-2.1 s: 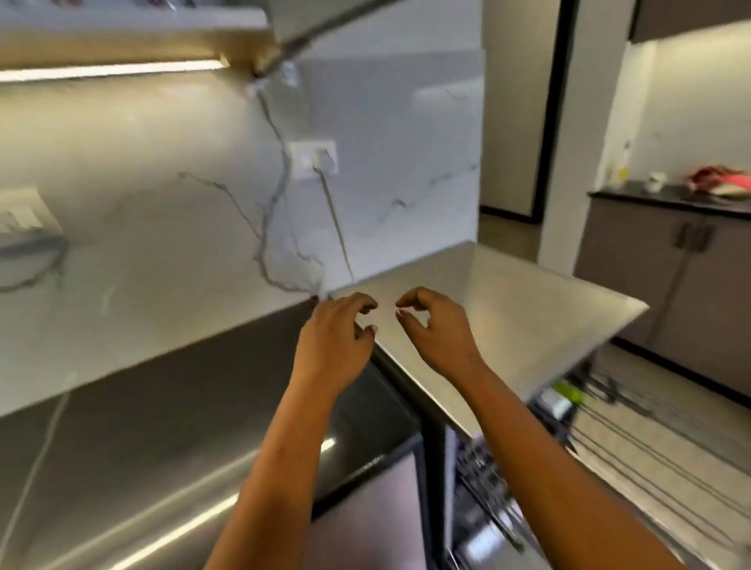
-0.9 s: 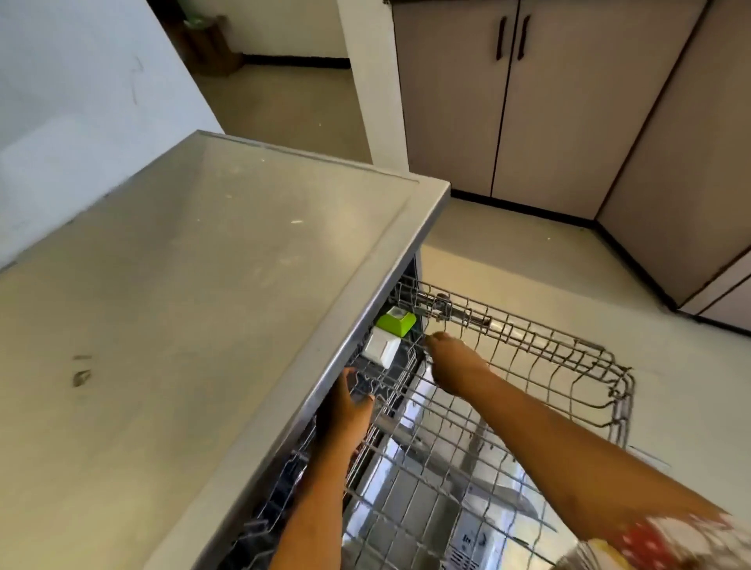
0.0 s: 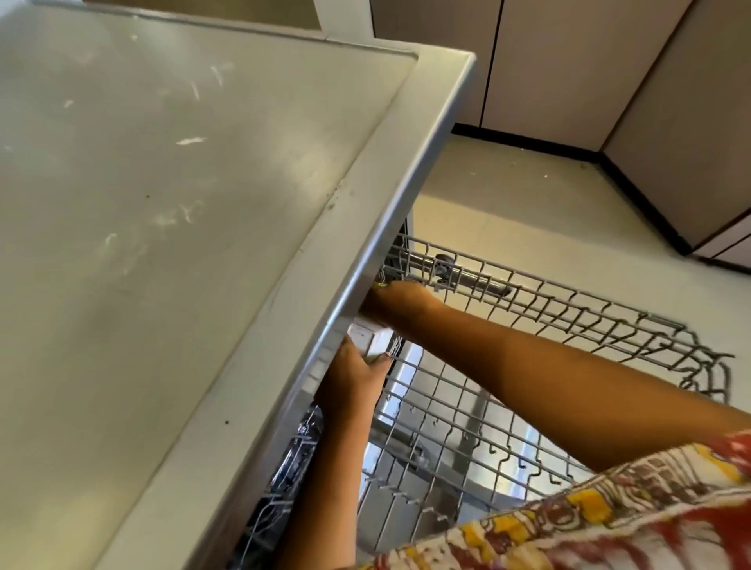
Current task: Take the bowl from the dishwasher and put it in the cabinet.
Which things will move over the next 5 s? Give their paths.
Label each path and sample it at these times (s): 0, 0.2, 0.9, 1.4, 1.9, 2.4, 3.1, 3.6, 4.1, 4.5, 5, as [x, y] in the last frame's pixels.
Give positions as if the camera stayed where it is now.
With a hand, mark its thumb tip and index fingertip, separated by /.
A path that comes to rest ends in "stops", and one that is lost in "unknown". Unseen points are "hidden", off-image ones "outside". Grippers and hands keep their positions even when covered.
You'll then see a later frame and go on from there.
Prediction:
green square bowl: [388, 318] [398, 331] hidden hidden hidden hidden hidden hidden hidden hidden hidden

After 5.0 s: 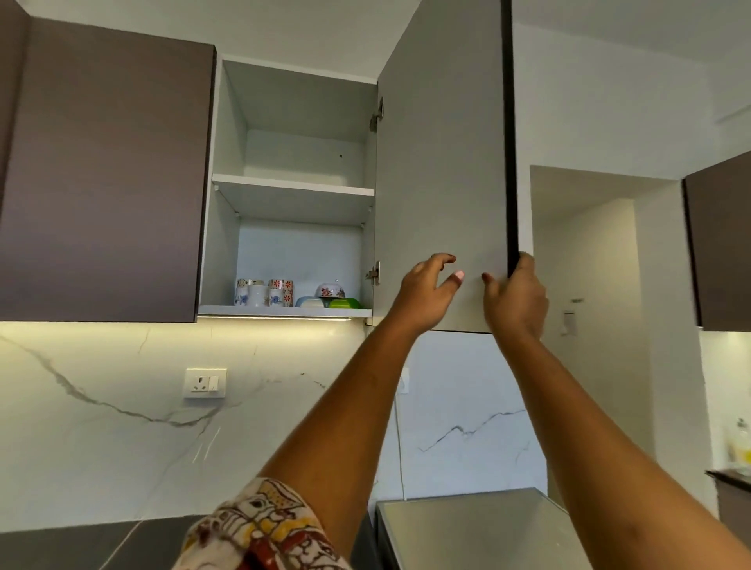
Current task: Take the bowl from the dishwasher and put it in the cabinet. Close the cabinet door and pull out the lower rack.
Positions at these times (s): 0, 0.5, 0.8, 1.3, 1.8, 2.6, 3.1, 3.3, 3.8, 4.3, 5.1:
brown cabinet door with paper drawing: [444, 170] [368, 166] [319, 182] [284, 202] [283, 219] [269, 241] [271, 276] [271, 276] hidden hidden hidden
left hand: [462, 269]/[455, 254] [358, 242]/[330, 210] [252, 258]/[225, 225] [209, 293]/[184, 267] [223, 317]/[205, 300] [227, 327]/[198, 307] [260, 388]/[240, 366] [334, 479]/[325, 454] outside outside outside
right hand: [492, 271]/[518, 255] [340, 304]/[341, 282] [257, 336]/[266, 297] [264, 347]/[261, 305] [262, 349]/[253, 310] [258, 359]/[255, 317] [293, 406]/[314, 365] [354, 493]/[386, 445] outside outside outside

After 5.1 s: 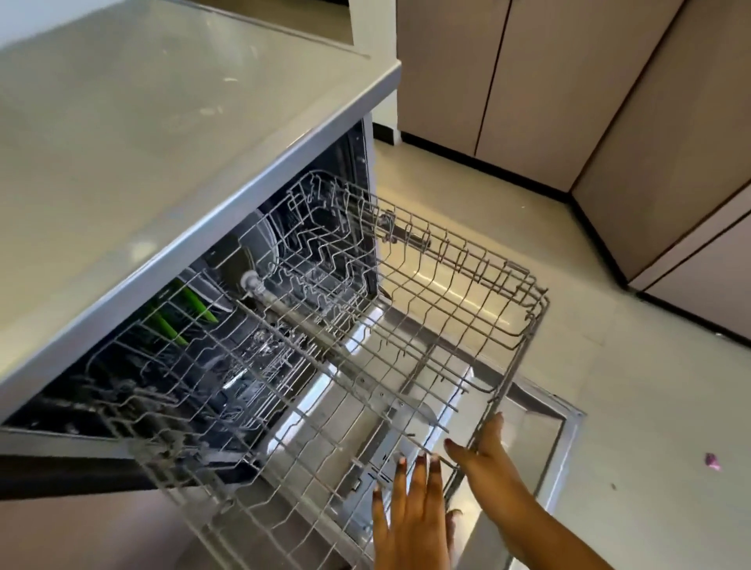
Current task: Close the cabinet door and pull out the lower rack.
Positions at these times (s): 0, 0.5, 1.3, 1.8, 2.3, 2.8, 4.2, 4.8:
upper dishwasher rack: [329, 358] [272, 334] [236, 297] [230, 294] [218, 285] stops
lower dishwasher rack: [246, 358] [246, 358] [246, 358] [246, 358] [246, 358] [246, 358] [388, 433] [429, 453]
left hand: [467, 569]/[420, 440] [355, 434]/[350, 396] [251, 347]/[238, 321] [234, 325]/[218, 303] [234, 380]/[238, 336] [274, 411]/[260, 389] [437, 545]/[396, 505] outside/[467, 533]
right hand: [443, 436]/[491, 401] [369, 392]/[408, 352] [277, 328]/[313, 282] [252, 309]/[295, 268] [293, 345]/[307, 310] [307, 376]/[294, 351] [456, 489]/[430, 461] [515, 546]/[485, 502]

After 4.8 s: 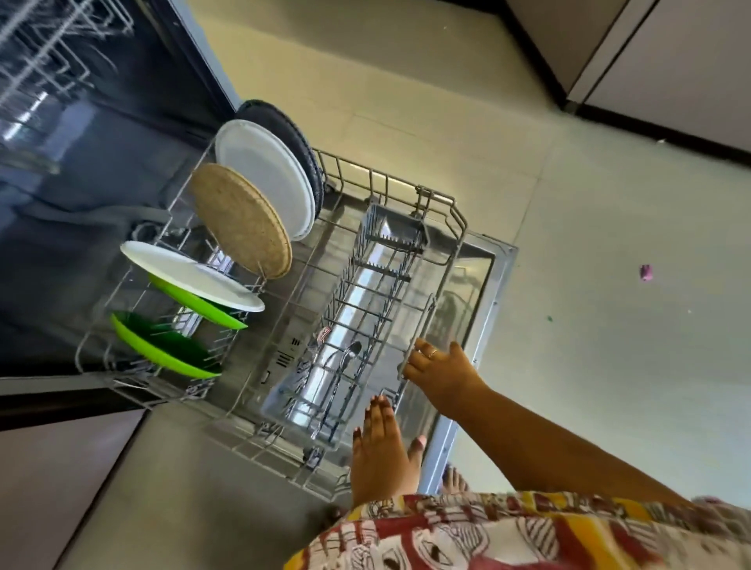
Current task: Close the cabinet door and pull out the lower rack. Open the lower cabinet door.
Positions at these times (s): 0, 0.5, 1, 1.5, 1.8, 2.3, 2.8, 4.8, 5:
lower dishwasher rack: [287, 306] [282, 306] [288, 314] [313, 282] stops
pinkish cabinet door with black handle: [53, 482] [53, 482] [53, 482] [53, 482] [53, 482] [53, 482] outside hidden outside
left hand: [424, 430]/[378, 391] [371, 411]/[327, 381] [271, 416]/[231, 402] [190, 424]/[152, 418] outside unknown
right hand: [434, 391]/[399, 355] [430, 392]/[396, 358] [421, 402]/[406, 366] [276, 423]/[281, 405] outside outside unknown

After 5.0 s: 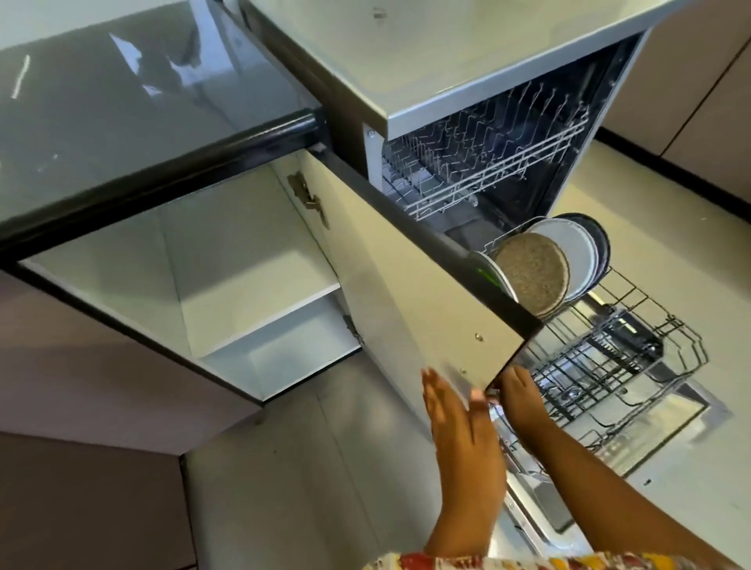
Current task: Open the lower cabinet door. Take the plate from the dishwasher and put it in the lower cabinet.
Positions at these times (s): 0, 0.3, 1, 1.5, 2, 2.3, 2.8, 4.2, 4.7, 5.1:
white speckled plate: [498, 274] [498, 274] [498, 274] [498, 272] [537, 281] [513, 261] [509, 289] outside [189, 436] [226, 345]
brown speckled plate: [530, 274] [530, 274] [530, 274] [530, 274] [530, 274] [531, 271] [562, 275] [357, 494] [281, 322] [275, 271]
left hand: [488, 384]/[443, 351] [562, 431]/[525, 407] [513, 321]/[490, 316] [506, 303]/[491, 302] [525, 284]/[511, 279] [497, 267]/[482, 257] [491, 303]/[478, 295] outside [186, 483]/[169, 480] [214, 378]/[205, 375]
right hand: [497, 354]/[479, 367] [514, 346]/[501, 357] [550, 318]/[540, 314] [513, 293]/[513, 290] [538, 287]/[531, 289] [557, 272]/[570, 260] [596, 254]/[595, 257] [387, 551]/[387, 515] [289, 338]/[297, 322] [281, 277]/[298, 272]

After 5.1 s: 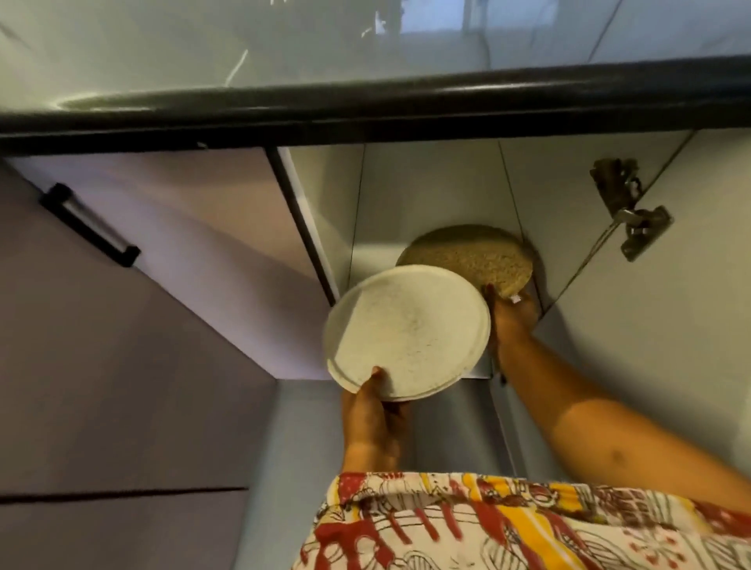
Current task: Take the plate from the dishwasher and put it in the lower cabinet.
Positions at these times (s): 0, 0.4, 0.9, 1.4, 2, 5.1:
white speckled plate: [406, 333] [411, 294] [415, 256] [407, 246] [408, 236] [415, 162]
brown speckled plate: [467, 261] [465, 237] [463, 209] [459, 176] [459, 164] [474, 165]

